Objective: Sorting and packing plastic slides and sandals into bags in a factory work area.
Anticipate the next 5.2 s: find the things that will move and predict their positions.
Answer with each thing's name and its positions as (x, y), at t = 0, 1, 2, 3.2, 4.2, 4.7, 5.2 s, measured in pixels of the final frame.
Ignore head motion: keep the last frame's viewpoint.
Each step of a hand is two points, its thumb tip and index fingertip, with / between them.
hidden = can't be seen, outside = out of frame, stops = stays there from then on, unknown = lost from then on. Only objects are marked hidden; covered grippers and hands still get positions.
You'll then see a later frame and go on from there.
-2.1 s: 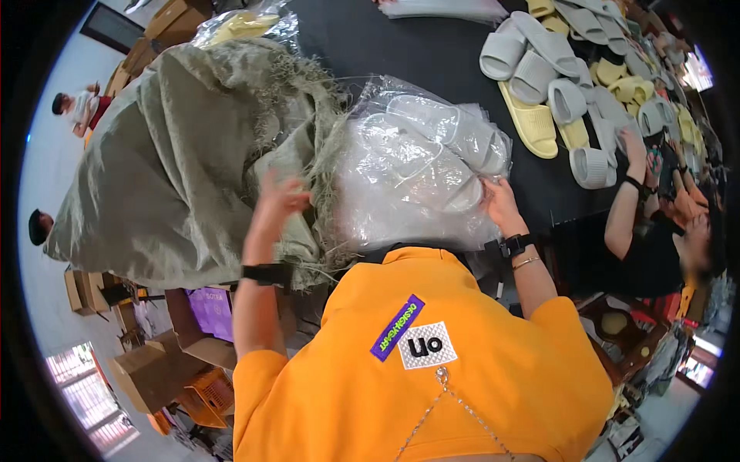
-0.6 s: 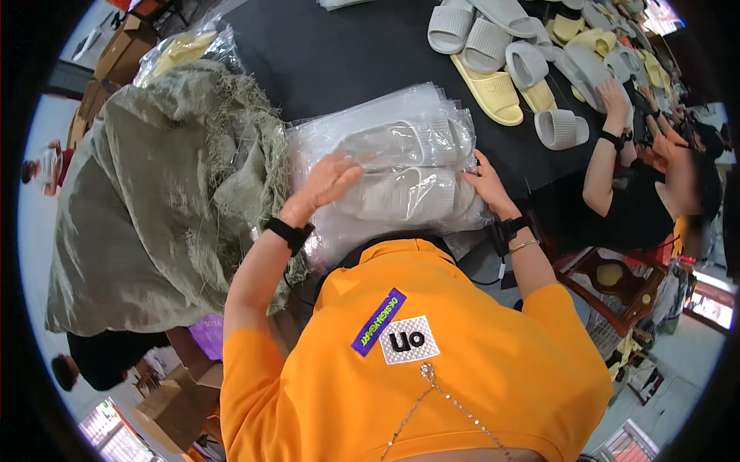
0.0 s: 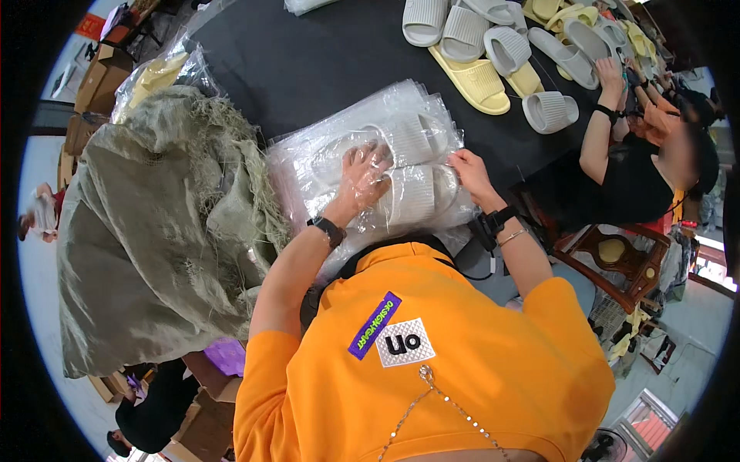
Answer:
pair of light grey slides: (393, 169) (191, 240) (152, 210) (278, 155) (322, 171) (334, 167) (272, 169)
clear plastic bag (from the grey slides): (387, 171) (394, 190) (363, 179) (379, 180) (400, 177) (363, 179) (363, 179)
left hand: (380, 182)/(384, 161) (268, 215)/(272, 203) (199, 221)/(199, 206) (267, 166)/(259, 149) (305, 195)/(303, 177) (326, 176)/(326, 160) (257, 195)/(249, 180)
right hand: (452, 155)/(450, 155) (442, 145)/(446, 136) (348, 191)/(348, 152) (431, 195)/(425, 192) (436, 203)/(434, 174) (414, 214)/(413, 184) (405, 212)/(405, 176)

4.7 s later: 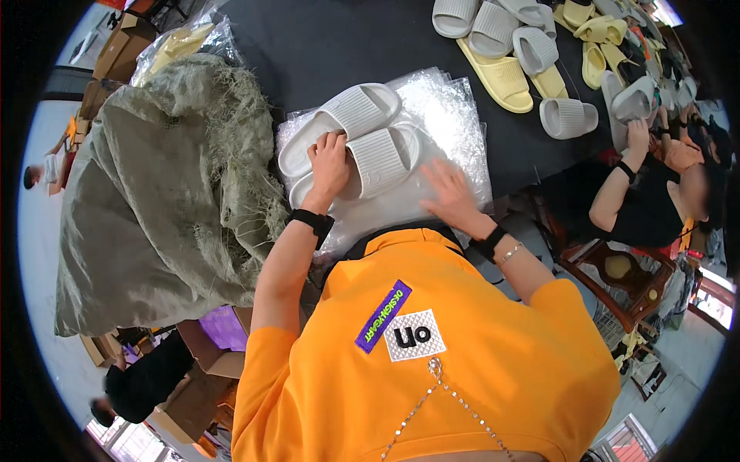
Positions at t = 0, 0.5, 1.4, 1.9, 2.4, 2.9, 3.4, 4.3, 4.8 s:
pair of light grey slides: (353, 144) (289, 141) (469, 137) outside (530, 4) (530, 4) (530, 4) hidden hidden
left hand: (343, 154)/(345, 137) (271, 166)/(265, 150) (359, 175)/(352, 153) (363, 176)/(357, 153) (365, 178)/(347, 128) (372, 174)/(349, 127) (385, 230)/(380, 187) (350, 240)/(345, 206) (365, 143)/(352, 120)
right hand: (428, 201)/(430, 171) (419, 198)/(423, 162) (509, 150)/(507, 137) (551, 30)/(584, 33) (440, 219)/(433, 201) (425, 144)/(429, 111) (404, 151)/(408, 112) (424, 214)/(411, 171) (415, 236)/(412, 188)

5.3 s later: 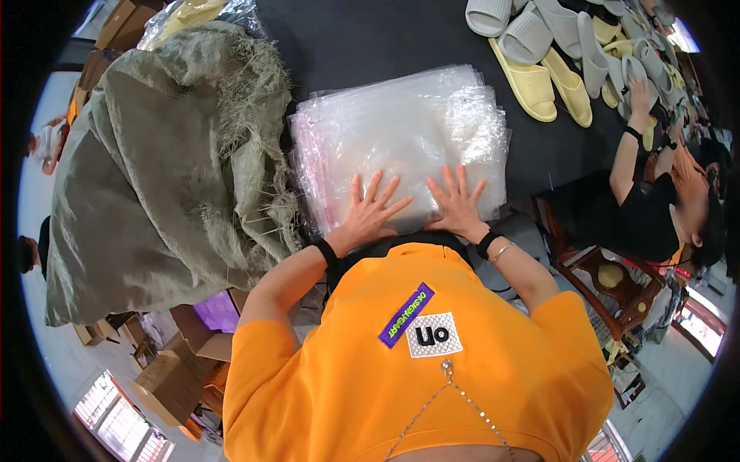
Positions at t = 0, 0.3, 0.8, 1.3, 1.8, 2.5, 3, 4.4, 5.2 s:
large green woven sack: (168, 179) (168, 179) (168, 179) (158, 195) (144, 197) (133, 214) (120, 212) (143, 214) (110, 196)
left hand: (395, 236)/(412, 197) (395, 234)/(411, 196) (371, 246)/(388, 214) (195, 193)/(153, 193) (101, 198)/(103, 181) (161, 149)/(160, 123) (131, 199)/(98, 196) (120, 306)/(118, 305) (150, 47)/(153, 61)
right hand: (428, 228)/(431, 181) (435, 224)/(432, 179) (436, 221)/(436, 179) (451, 212)/(442, 175) (424, 176)/(416, 150) (148, 83)/(140, 115) (134, 88)/(117, 116) (143, 133)/(143, 159) (135, 162)/(136, 183)

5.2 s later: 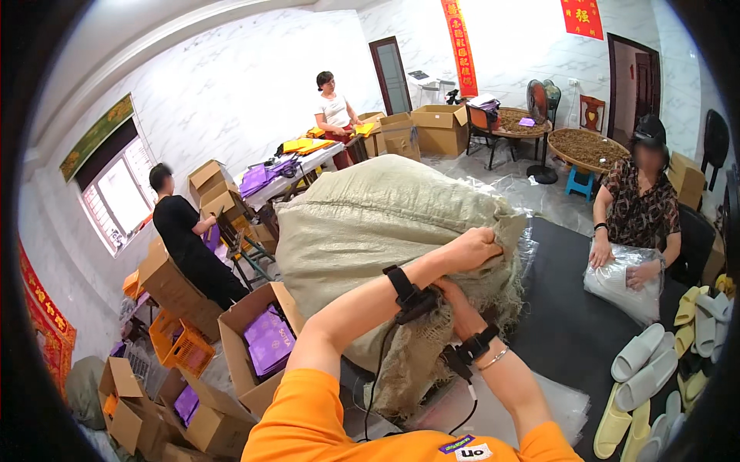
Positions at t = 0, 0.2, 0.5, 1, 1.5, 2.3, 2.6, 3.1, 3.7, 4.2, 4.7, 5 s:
large green woven sack: (393, 254) (393, 253) (391, 254) (409, 272) (407, 270) (390, 267) (397, 276) (423, 281) (434, 287) (434, 281) (437, 278) (448, 266)
left hand: (502, 248)/(491, 251) (485, 272)/(474, 267) (454, 298)/(461, 274) (369, 291)/(344, 268) (349, 276)/(342, 256) (343, 282)/(340, 271) (319, 285)/(311, 282) (330, 301)/(326, 295) (275, 256)/(287, 256) (326, 212)/(329, 204) (343, 202)/(349, 191) (352, 123)/(361, 117)
right hand: (432, 274)/(417, 278) (427, 265)/(415, 269) (432, 252)/(416, 256) (498, 289)/(476, 281) (439, 244)/(428, 246) (382, 249)/(373, 255) (441, 272)/(430, 275) (526, 353)/(517, 341) (562, 376)/(552, 371) (537, 343)/(524, 342) (492, 372)/(479, 373) (464, 343)/(451, 338)

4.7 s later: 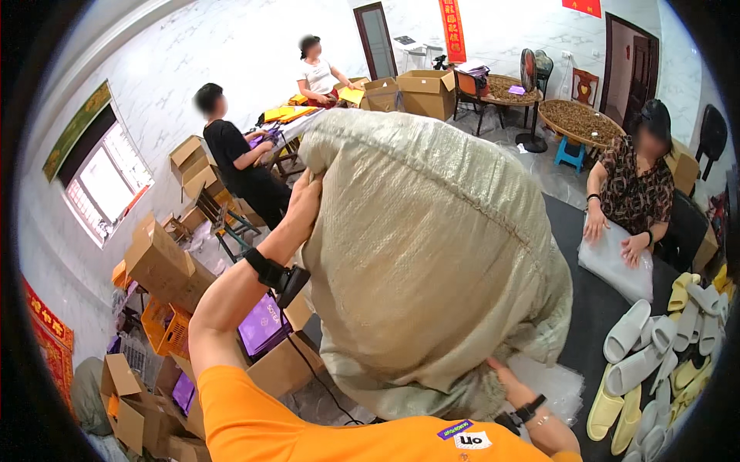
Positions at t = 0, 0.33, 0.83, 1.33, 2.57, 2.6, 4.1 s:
large green woven sack: (428, 254) (434, 235) (413, 238) (424, 257) (402, 230) (404, 233) (395, 229)
left hand: (323, 173)/(329, 160) (327, 82)/(340, 77) (268, 155)/(273, 152) (244, 218)/(249, 219) (328, 256)/(343, 239) (324, 254)/(337, 241) (348, 252)/(358, 231)
right hand: (487, 351)/(473, 351) (458, 322)/(444, 316) (476, 329)/(467, 324) (510, 339)/(504, 336) (424, 230)/(428, 224) (414, 225)/(423, 215) (484, 210)/(475, 177)

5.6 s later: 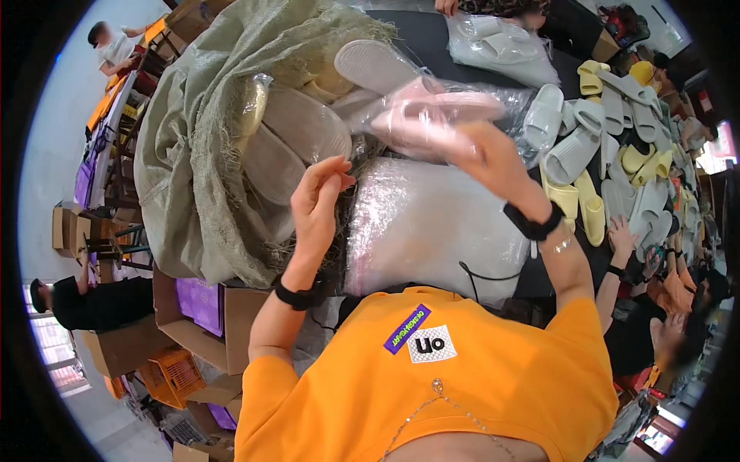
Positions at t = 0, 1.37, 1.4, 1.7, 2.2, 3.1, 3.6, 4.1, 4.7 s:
pair of pink slides: (434, 121) (448, 191) (450, 192) (426, 201) (408, 194) (404, 206) (408, 221) (419, 227) (332, 216)
clear plastic bag (from the pink slides): (451, 121) (448, 202) (449, 202) (410, 211) (406, 193) (416, 206) (421, 214) (424, 221) (437, 223)
left hand: (335, 177)/(341, 159) (463, 273)/(480, 256) (458, 264)/(473, 246) (380, 236)/(393, 215) (373, 232)/(360, 210) (410, 232)/(407, 194) (402, 229)/(405, 217) (416, 237)/(430, 225) (325, 219)/(321, 203)
right hand: (459, 159)/(457, 131) (518, 215)/(519, 220) (518, 217)/(519, 222) (444, 261)/(452, 263) (456, 215)/(450, 213) (486, 206)/(489, 195) (484, 215)/(485, 209) (488, 224)/(487, 220) (522, 253)/(526, 245)

